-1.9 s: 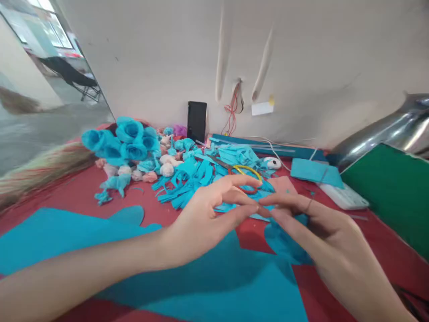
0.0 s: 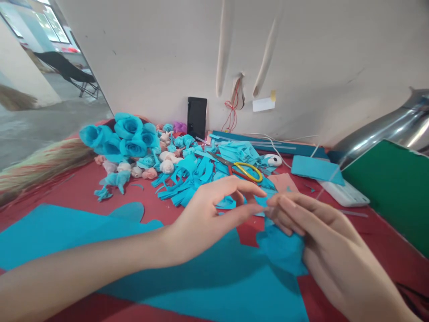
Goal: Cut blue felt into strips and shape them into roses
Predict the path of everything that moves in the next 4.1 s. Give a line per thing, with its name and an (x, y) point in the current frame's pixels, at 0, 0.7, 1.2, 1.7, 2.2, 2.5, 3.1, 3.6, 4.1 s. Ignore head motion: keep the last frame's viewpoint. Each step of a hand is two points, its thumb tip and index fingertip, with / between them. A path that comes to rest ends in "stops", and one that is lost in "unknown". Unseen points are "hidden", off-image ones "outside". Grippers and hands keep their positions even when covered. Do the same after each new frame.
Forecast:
blue felt rose: (283, 243) (268, 230) (273, 216) (250, 179) (241, 173) (233, 162) (289, 243) (294, 175) (274, 182)
short thin translucent stick: (326, 185) (308, 192) hidden hidden hidden hidden hidden hidden hidden
left hand: (261, 205)/(265, 200) (248, 186)/(251, 193) (231, 173)/(218, 190) (245, 206)/(248, 212) (257, 189)/(257, 214) (245, 177)/(239, 203) (262, 227)/(256, 232) (260, 204)/(269, 196) (264, 193)/(257, 200)
right hand: (281, 201)/(274, 211) (282, 188)/(258, 198) (303, 175)/(272, 181) (302, 181)/(273, 176) (275, 216)/(262, 186) (263, 216)/(278, 175) (265, 232)/(252, 208) (273, 203)/(268, 211) (259, 212)/(261, 214)

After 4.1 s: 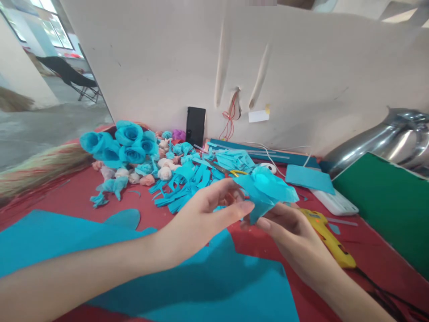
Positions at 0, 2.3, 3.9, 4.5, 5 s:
blue felt rose: (265, 192) (307, 271) (300, 268) (293, 254) (282, 243)
left hand: (255, 202)/(249, 209) (272, 272)/(276, 297) (273, 270)/(273, 283) (263, 236)/(283, 250) (245, 245)/(281, 202)
right hand: (252, 221)/(253, 222) (305, 247)/(299, 224) unknown

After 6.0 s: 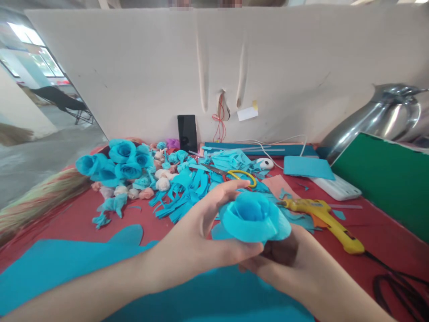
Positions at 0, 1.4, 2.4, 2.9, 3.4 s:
blue felt rose: (251, 222) (261, 252) (274, 280) (259, 283) (271, 253)
left hand: (267, 249)/(256, 185) (236, 241)/(253, 185) (262, 251)/(255, 262) (271, 274)/(275, 280) (232, 202)/(266, 221)
right hand: (237, 258)/(234, 244) (257, 237)/(249, 235) (260, 249)/(242, 235) (265, 250)/(247, 248) (267, 248)/(250, 241)

